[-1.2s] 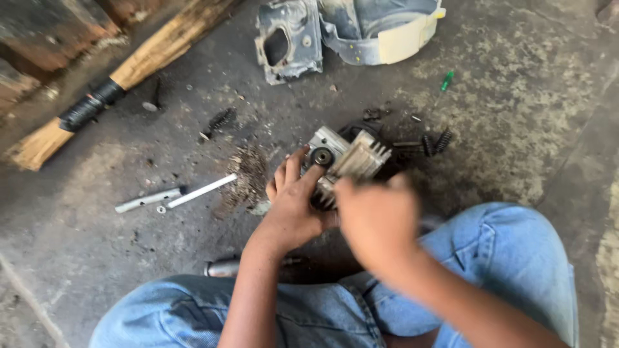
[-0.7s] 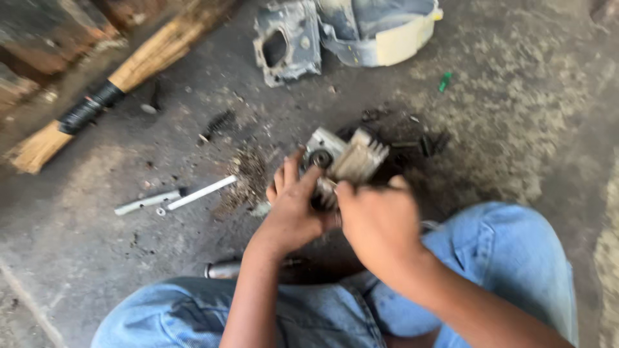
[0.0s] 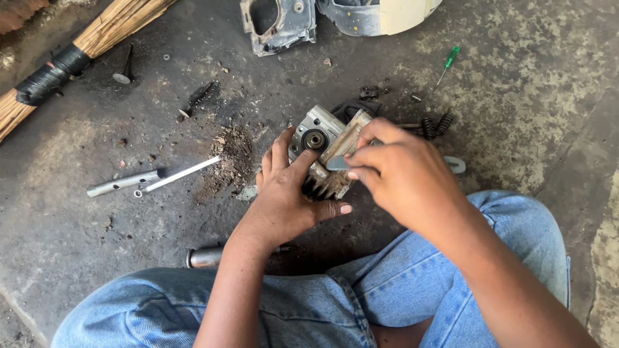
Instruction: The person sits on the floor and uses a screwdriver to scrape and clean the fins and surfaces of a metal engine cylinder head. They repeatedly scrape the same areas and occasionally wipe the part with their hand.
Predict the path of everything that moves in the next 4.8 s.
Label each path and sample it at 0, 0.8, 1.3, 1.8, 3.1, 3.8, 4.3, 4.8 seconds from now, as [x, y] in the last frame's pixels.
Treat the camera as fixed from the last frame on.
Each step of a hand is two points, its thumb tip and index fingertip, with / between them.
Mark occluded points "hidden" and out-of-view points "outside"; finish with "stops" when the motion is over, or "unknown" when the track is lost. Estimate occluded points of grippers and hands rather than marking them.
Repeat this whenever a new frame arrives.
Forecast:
finned metal engine cylinder head: [334, 150] [331, 152] [335, 151] [339, 152] [342, 154] [344, 151] [343, 155] [324, 137]
flat gray metal scraping tool: [392, 164] [397, 165] [411, 146] [416, 146] [434, 136] [356, 194] [388, 172] [371, 167]
left hand: [348, 215]/[320, 153] [348, 214]/[319, 153] [348, 213]/[318, 152] [350, 215]/[321, 153] [340, 216]/[318, 148] [338, 213]/[319, 152] [334, 220]/[314, 153] [311, 193]/[301, 150]
right hand: [351, 173]/[350, 163] [361, 171]/[353, 175] [371, 143]/[365, 143] [375, 143]/[369, 140] [409, 149]/[414, 138] [337, 203]/[342, 190] [363, 194]/[367, 184] [346, 177]/[355, 159]

